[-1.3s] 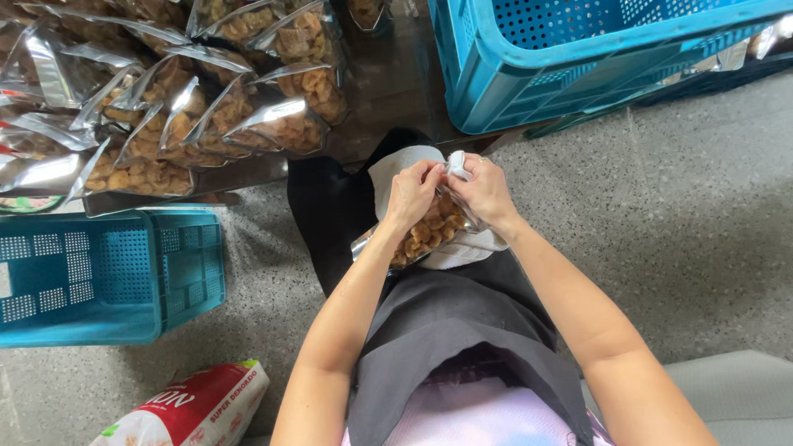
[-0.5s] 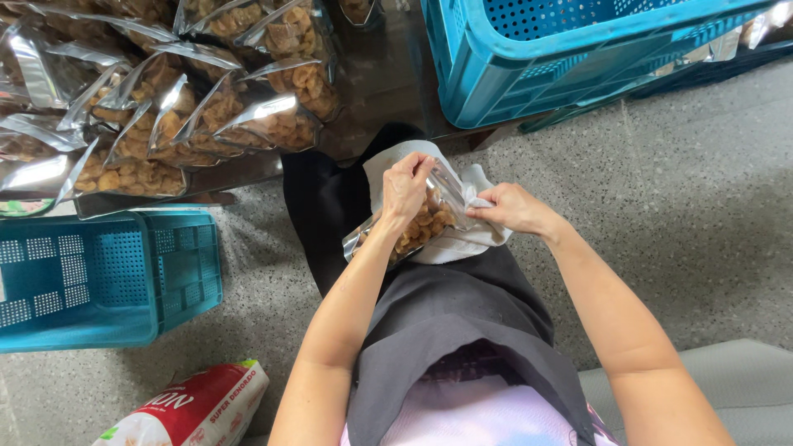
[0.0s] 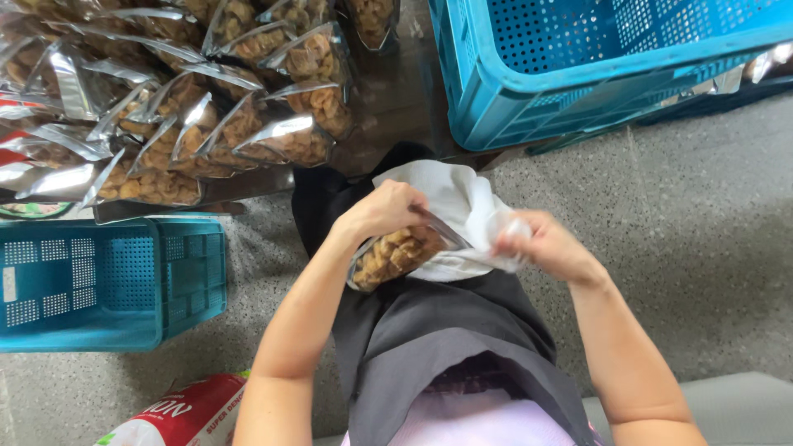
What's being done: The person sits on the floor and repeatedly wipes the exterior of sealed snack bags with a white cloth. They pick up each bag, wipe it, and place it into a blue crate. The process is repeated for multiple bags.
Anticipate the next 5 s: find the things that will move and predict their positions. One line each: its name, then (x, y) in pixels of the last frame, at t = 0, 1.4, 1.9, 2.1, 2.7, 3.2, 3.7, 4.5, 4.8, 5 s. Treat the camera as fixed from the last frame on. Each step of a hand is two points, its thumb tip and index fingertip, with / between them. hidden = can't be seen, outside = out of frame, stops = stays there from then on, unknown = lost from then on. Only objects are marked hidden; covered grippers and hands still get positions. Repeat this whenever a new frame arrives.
white cloth: (471, 221) (443, 206) (443, 206) (443, 206) (427, 219) (518, 214) (483, 204) (533, 210) (428, 213) (448, 198)
clear and foil snack bag: (399, 250) hidden hidden (354, 44) stops
clear and foil snack bag: hidden outside outside outside (289, 193) (374, 213) (397, 222) (413, 213) (400, 222) (392, 228)
left hand: (425, 222)/(427, 211) outside outside outside (245, 224)/(269, 193) (330, 227)/(347, 207) (368, 231)/(374, 214) (368, 223)/(376, 212) (371, 233)/(370, 217) (373, 230)/(377, 217)
right hand: (492, 238)/(486, 242) outside outside outside (401, 265)/(436, 248) (558, 186)/(541, 175) (390, 250)/(397, 210) (514, 190)/(483, 176) (366, 277)/(365, 217) (423, 219)/(422, 188)

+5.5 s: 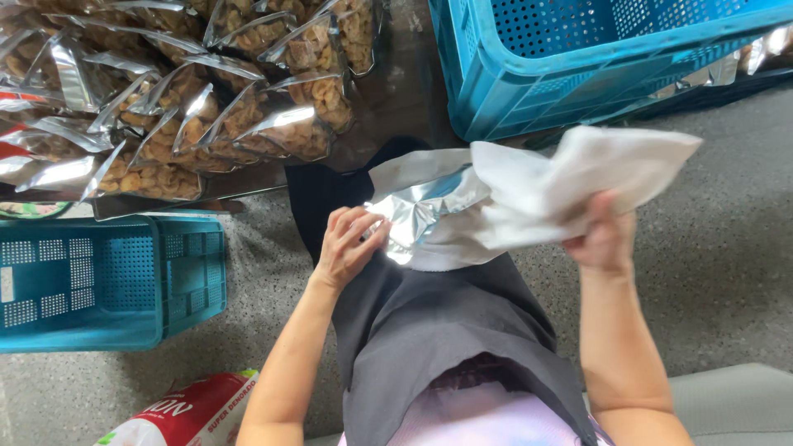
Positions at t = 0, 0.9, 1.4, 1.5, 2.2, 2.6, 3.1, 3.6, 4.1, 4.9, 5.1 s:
white cloth: (558, 188) (417, 209) (455, 187) (455, 193) (487, 184) (469, 219) (462, 212) (469, 214) (513, 199) (474, 220) (474, 217)
clear and foil snack bag: (424, 208) (355, 209) (401, 219) (398, 223) (397, 232) (420, 232) (417, 229) stops
left hand: (378, 234)/(387, 224) (380, 233)/(377, 232) (376, 240)/(375, 246) (378, 245)/(376, 248) (385, 239)/(378, 239) (445, 189)/(450, 184) (416, 176)/(424, 164) (429, 177)/(429, 171) (440, 168)/(425, 163) (446, 168)/(431, 163) (446, 172)/(432, 163)
right hand: (608, 192)/(572, 159) (408, 291)/(386, 257) (465, 159)/(439, 154) (458, 174)/(434, 172) (558, 159)/(525, 157) (479, 230)/(466, 221) (452, 182)/(444, 179) (456, 183)/(454, 187) (581, 171)/(562, 161) (462, 176)/(460, 170) (482, 161)/(469, 164)

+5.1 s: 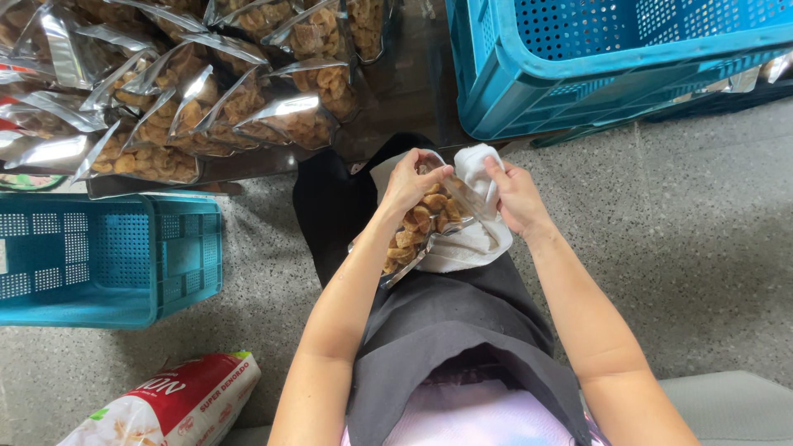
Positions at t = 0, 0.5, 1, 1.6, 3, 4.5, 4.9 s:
white cloth: (477, 217) (476, 229) (476, 232) (475, 235) (474, 239) (464, 243) (461, 247)
left hand: (451, 170)/(436, 161) (449, 165)/(438, 160) (450, 165)/(437, 160) (448, 168)/(439, 159) (448, 176)/(445, 149) (436, 188)/(453, 174) (431, 172)/(432, 153)
right hand: (488, 161)/(474, 164) (457, 179)/(457, 175) (459, 174)/(457, 171) (458, 176)/(457, 171) (461, 176)/(462, 158) (465, 193)/(460, 171) (449, 189)/(453, 170)

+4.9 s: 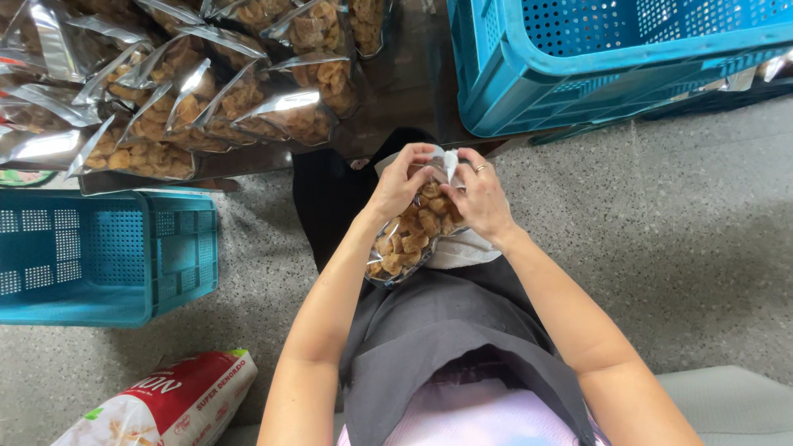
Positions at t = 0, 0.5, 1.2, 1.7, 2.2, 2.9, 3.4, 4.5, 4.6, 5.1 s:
white cloth: (461, 245) (470, 245) (470, 241) (472, 239) (483, 228) (433, 215) (439, 224) (439, 224) (439, 224) (438, 209)
clear and foil snack bag: (415, 229) (423, 229) (418, 230) (418, 231) (414, 229) (404, 101) outside (367, 44) stops
clear and foil snack bag: hidden hidden hidden hidden hidden hidden outside (449, 15) (419, 48) (297, 203)
left hand: (432, 171)/(433, 151) (439, 172)/(441, 171) (438, 172)/(438, 172) (436, 168)/(436, 171) (435, 185)/(433, 177) (383, 52)/(393, 41) outside outside (331, 98)/(381, 49) (257, 228)/(276, 201)
right hand: (450, 188)/(453, 168) (442, 180)/(443, 175) (461, 213)/(465, 206) (452, 197)/(450, 192) (495, 214)/(496, 218) (444, 265)/(429, 244) outside unknown

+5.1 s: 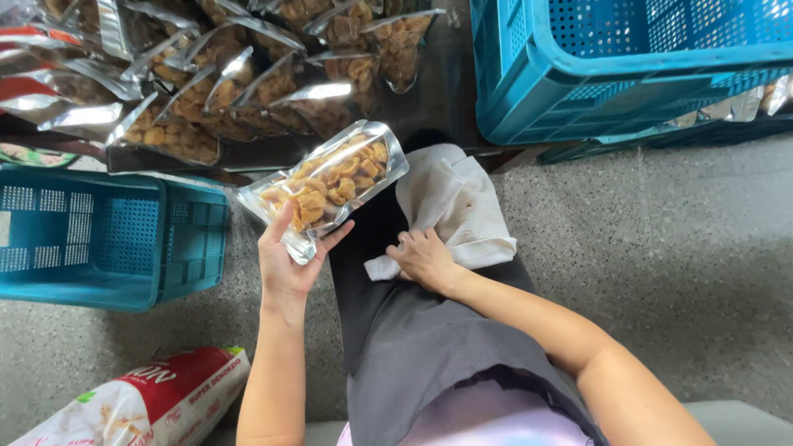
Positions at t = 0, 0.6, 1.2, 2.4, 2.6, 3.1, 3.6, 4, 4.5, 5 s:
white cloth: (452, 208) (556, 221) (474, 207) (555, 208) (500, 192) (486, 218) (450, 205) (448, 202) (457, 190) (479, 218)
clear and foil snack bag: (325, 186) (444, 200) (427, 203) (450, 191) (422, 207) (436, 207) (386, 200) (390, 204) (413, 246) (423, 210)
left hand: (287, 206)/(304, 183) (392, 197)/(411, 192) (387, 210)/(400, 210) (397, 211)/(400, 201) (398, 234)/(403, 224) (393, 233)/(396, 231) (399, 221)/(399, 225) (394, 216)/(393, 221) (397, 227)/(395, 231) (402, 219)/(402, 221)
right hand: (397, 277)/(389, 250) (656, 203)/(613, 181) (485, 179)/(492, 171) (651, 200)/(625, 169) (491, 255)/(459, 212) (516, 167)/(505, 179) (422, 257)/(412, 227) (440, 259)/(426, 234) (426, 228)/(413, 200) (522, 172)/(505, 182)

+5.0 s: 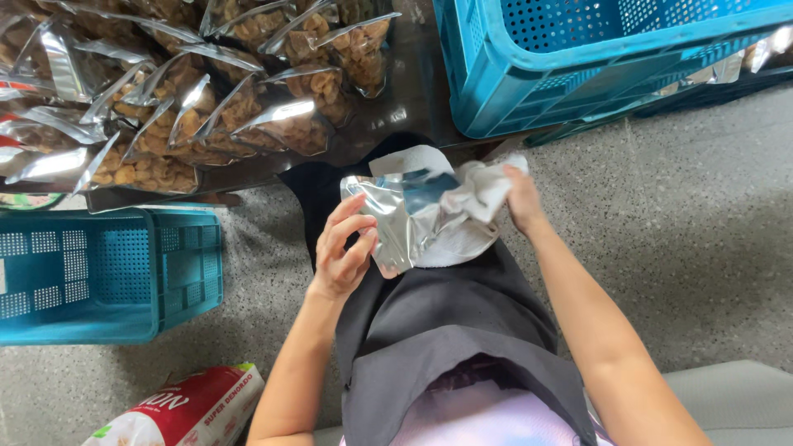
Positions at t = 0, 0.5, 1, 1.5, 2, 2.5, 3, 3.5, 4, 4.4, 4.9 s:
white cloth: (468, 211) (460, 195) (463, 224) (467, 225) (470, 227) (513, 200) (494, 203) (470, 233) (466, 242) (470, 238) (464, 245)
clear and foil snack bag: (399, 217) (419, 225) (420, 224) stops
left hand: (380, 227)/(378, 230) (444, 184)/(446, 158) (435, 174)/(430, 167) (428, 170)/(430, 162) (425, 172)/(428, 160) (451, 170)/(440, 166) (453, 174)/(441, 169) (451, 175)/(444, 166) (452, 168)/(446, 165) (452, 173)/(447, 163) (447, 171)/(446, 154)
right hand: (503, 162)/(489, 173) (477, 220)/(464, 212) (474, 219)/(465, 211) (470, 210)/(464, 204) (445, 184)/(445, 177) (595, 163)/(583, 155) (499, 171)/(500, 158) (457, 176)/(466, 170) (455, 173)/(467, 174) (458, 175)/(469, 173) (461, 176)/(461, 163)

